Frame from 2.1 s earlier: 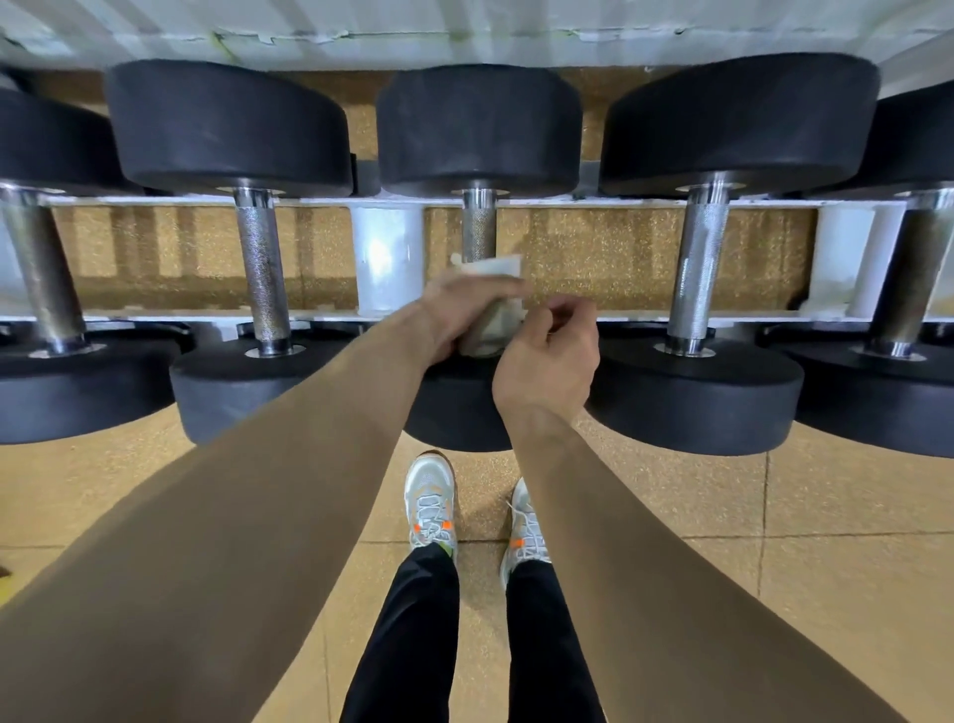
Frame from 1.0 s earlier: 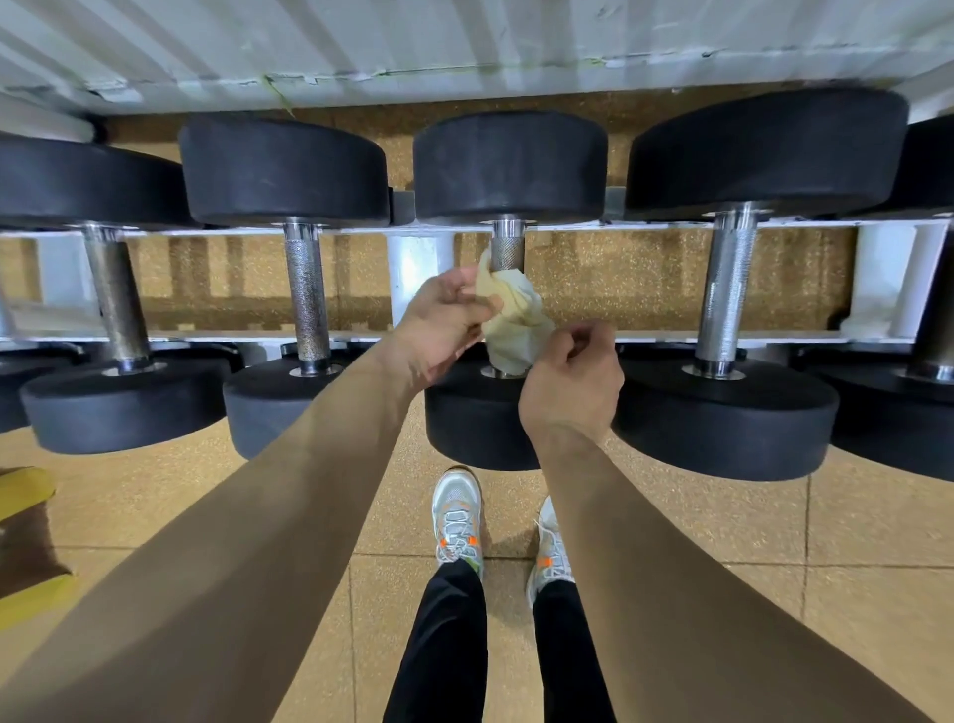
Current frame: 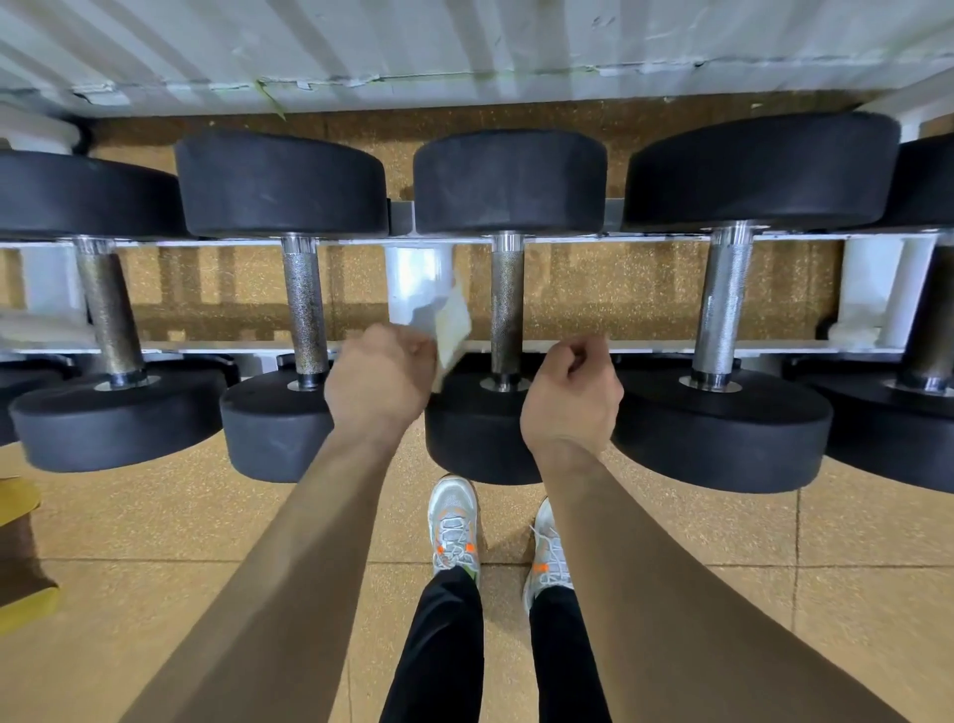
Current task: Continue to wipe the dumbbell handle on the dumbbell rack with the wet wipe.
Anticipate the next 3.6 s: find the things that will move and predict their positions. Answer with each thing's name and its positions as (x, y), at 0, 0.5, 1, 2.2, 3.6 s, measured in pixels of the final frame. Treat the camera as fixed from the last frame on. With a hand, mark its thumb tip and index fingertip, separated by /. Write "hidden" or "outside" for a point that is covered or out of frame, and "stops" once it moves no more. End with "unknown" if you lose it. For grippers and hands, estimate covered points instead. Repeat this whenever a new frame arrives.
stained yellowish wet wipe: (447, 328) (468, 311) (511, 318) (530, 294) outside
left hand: (417, 333)/(434, 349) (440, 282)/(445, 293) (462, 306)/(473, 296) (489, 274)/(528, 284) outside
right hand: (569, 353)/(549, 357) (569, 351)/(550, 354) (568, 351)/(550, 352) (569, 354)/(550, 361) outside

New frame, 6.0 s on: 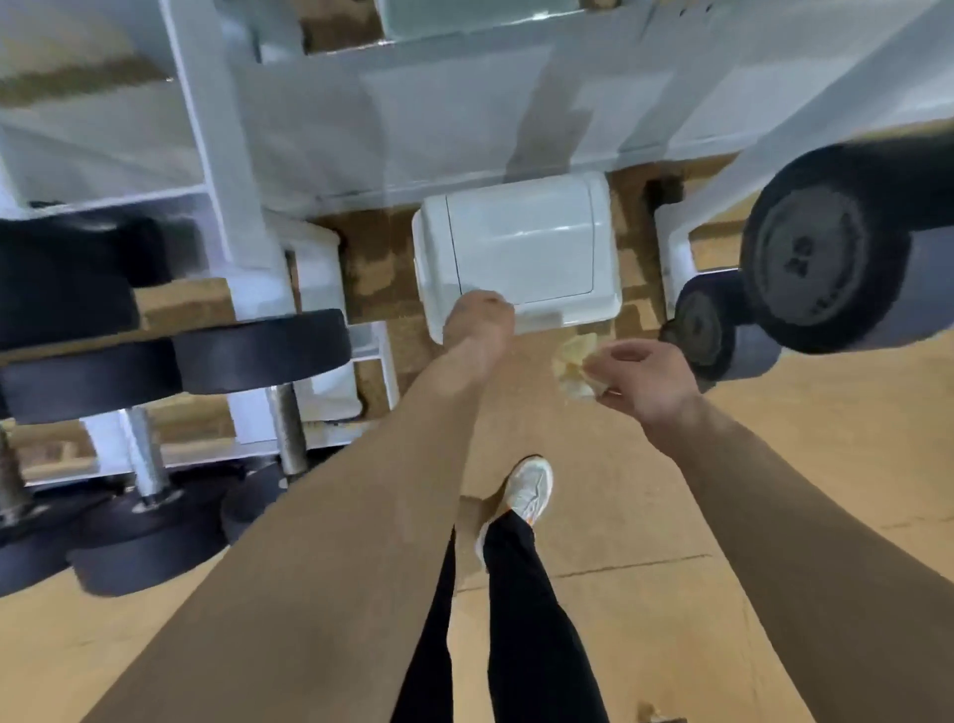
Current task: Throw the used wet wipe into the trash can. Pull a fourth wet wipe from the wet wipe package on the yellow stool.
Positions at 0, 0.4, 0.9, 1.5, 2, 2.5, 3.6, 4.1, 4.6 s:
stained yellowish wet wipe: (577, 365) (532, 284) hidden hidden hidden hidden hidden hidden hidden
left hand: (496, 313)/(516, 315) (499, 276)/(500, 259) (482, 313)/(475, 303) outside outside outside outside outside outside
right hand: (585, 361)/(592, 358) (556, 298)/(547, 296) (562, 315)/(566, 324) (150, 642)/(237, 498) outside unknown

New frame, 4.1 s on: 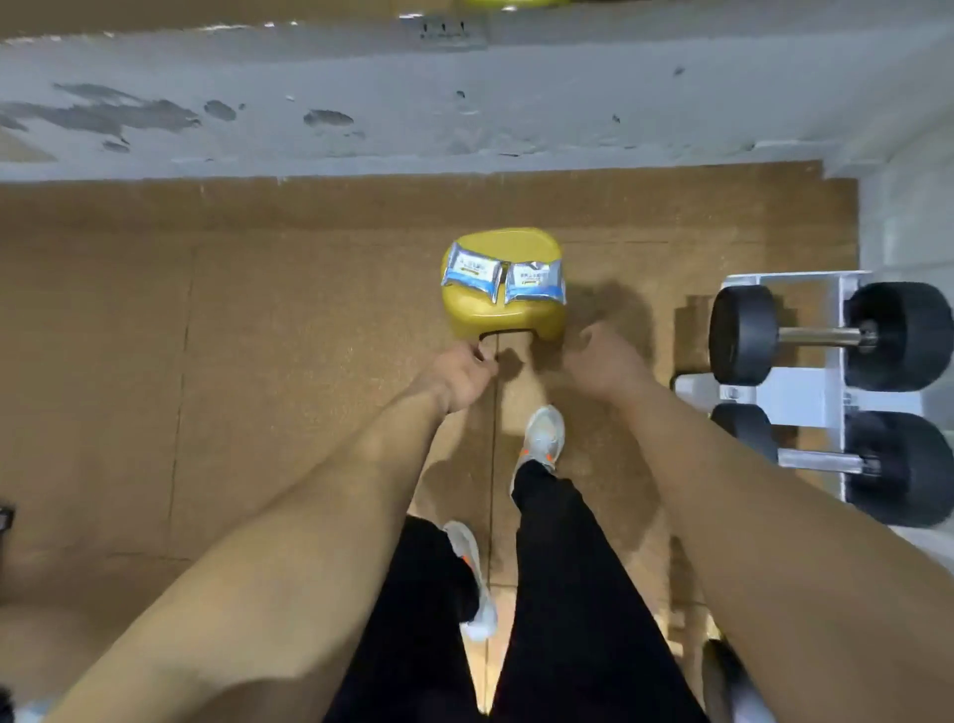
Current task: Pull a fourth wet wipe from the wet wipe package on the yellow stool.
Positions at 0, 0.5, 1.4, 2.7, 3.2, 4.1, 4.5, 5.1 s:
clean white wet wipe: hidden hidden hidden hidden hidden (548, 272) (573, 301) (553, 320)
left hand: (493, 362)/(491, 368) (550, 290)/(541, 282) (534, 282)/(530, 287) (511, 283)/(507, 287) (529, 297)/(517, 273) (534, 291)/(526, 266) (532, 293)/(524, 268) (537, 313)/(540, 275)
right hand: (565, 353)/(573, 352) (565, 295)/(559, 282) (539, 290)/(548, 281) (539, 281)/(539, 281) (530, 275)/(538, 274) (557, 265)/(552, 265) (582, 270)/(582, 270) (554, 288)/(545, 278)

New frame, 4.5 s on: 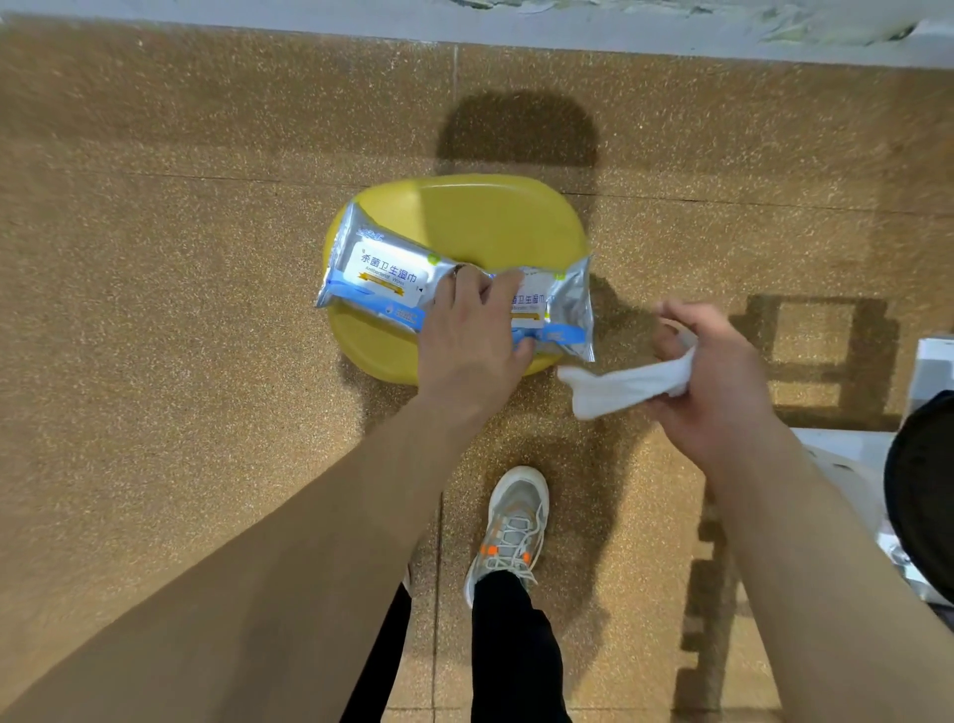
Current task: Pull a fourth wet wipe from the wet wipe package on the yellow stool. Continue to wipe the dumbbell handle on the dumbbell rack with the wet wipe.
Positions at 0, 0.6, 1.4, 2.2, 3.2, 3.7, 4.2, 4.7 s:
clean white wet wipe: (629, 385) (574, 412) (574, 450) outside hidden hidden hidden hidden
left hand: (525, 336)/(508, 277) (536, 385)/(545, 301) (563, 385)/(562, 302) unknown
right hand: (656, 309)/(659, 314) (577, 335)/(558, 312) (565, 383)/(566, 290) outside unknown

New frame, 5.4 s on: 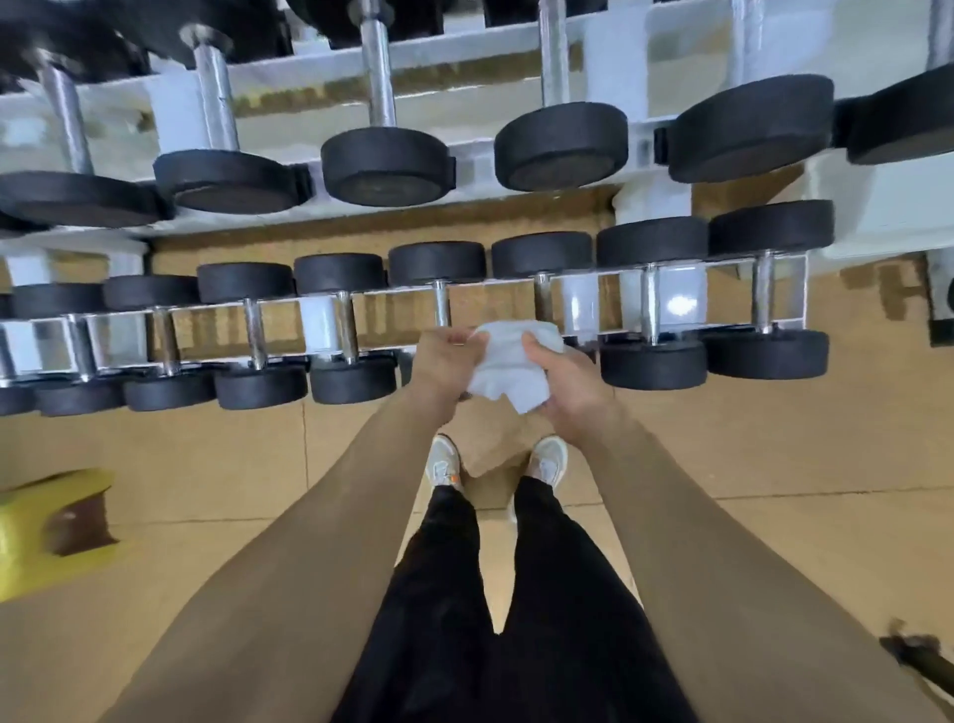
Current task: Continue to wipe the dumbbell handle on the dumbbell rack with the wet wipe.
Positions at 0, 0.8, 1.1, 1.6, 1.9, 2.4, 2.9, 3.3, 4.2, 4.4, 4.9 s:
clean white wet wipe: (511, 362) (445, 322) (437, 314) (436, 329) (440, 321) (440, 324) (421, 319) (439, 327) (441, 313) (441, 321) (437, 313)
left hand: (483, 335)/(480, 344) (425, 314)/(420, 316) (417, 312)/(415, 313) (415, 319)/(409, 321) (417, 313)/(413, 314) (424, 314)/(422, 299) (384, 313)/(392, 317) (404, 322)/(406, 325) (415, 288)/(408, 297) (406, 290)/(402, 304) (398, 325)/(400, 319)
right hand: (519, 338)/(510, 348) (462, 297)/(460, 320) (456, 307)/(450, 306) (464, 329)/(453, 320) (477, 318)/(470, 308) (417, 301)/(423, 311) (436, 318)/(445, 322) (450, 309)/(450, 312) (473, 284)/(474, 298) (471, 288)/(478, 299) (428, 311)/(442, 310)

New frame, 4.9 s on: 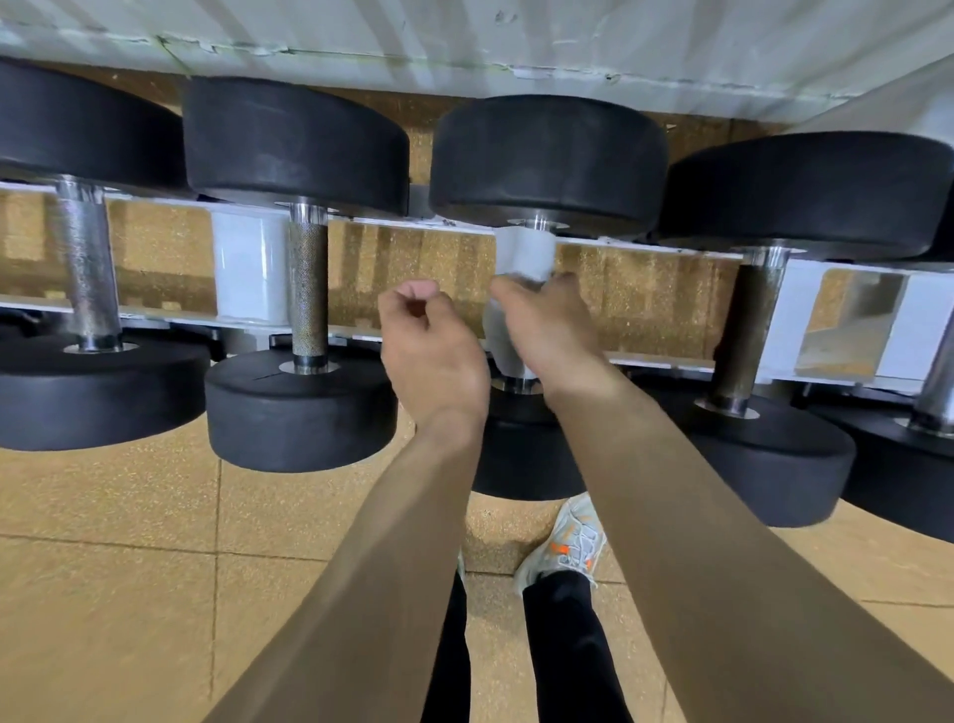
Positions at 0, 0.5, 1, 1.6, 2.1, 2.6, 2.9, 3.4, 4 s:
clean white wet wipe: (517, 291) (515, 292) (515, 294) (520, 315) (526, 338) (525, 306) (528, 340) (577, 345) (520, 332)
left hand: (430, 304)/(439, 293) (438, 300)/(452, 299) (429, 288)/(449, 303) (430, 279)/(449, 304) (424, 280)/(449, 306) (429, 274)/(450, 304) (427, 281)/(449, 306) (537, 312)/(518, 312) (503, 285)/(487, 290)
right hand: (502, 282)/(526, 284) (498, 232)/(491, 252) (484, 259)/(497, 268) (483, 297)/(500, 296) (481, 335)/(490, 331) (482, 265)/(499, 276) (481, 341)/(500, 335) (562, 259)/(540, 300) (550, 368)/(573, 355)

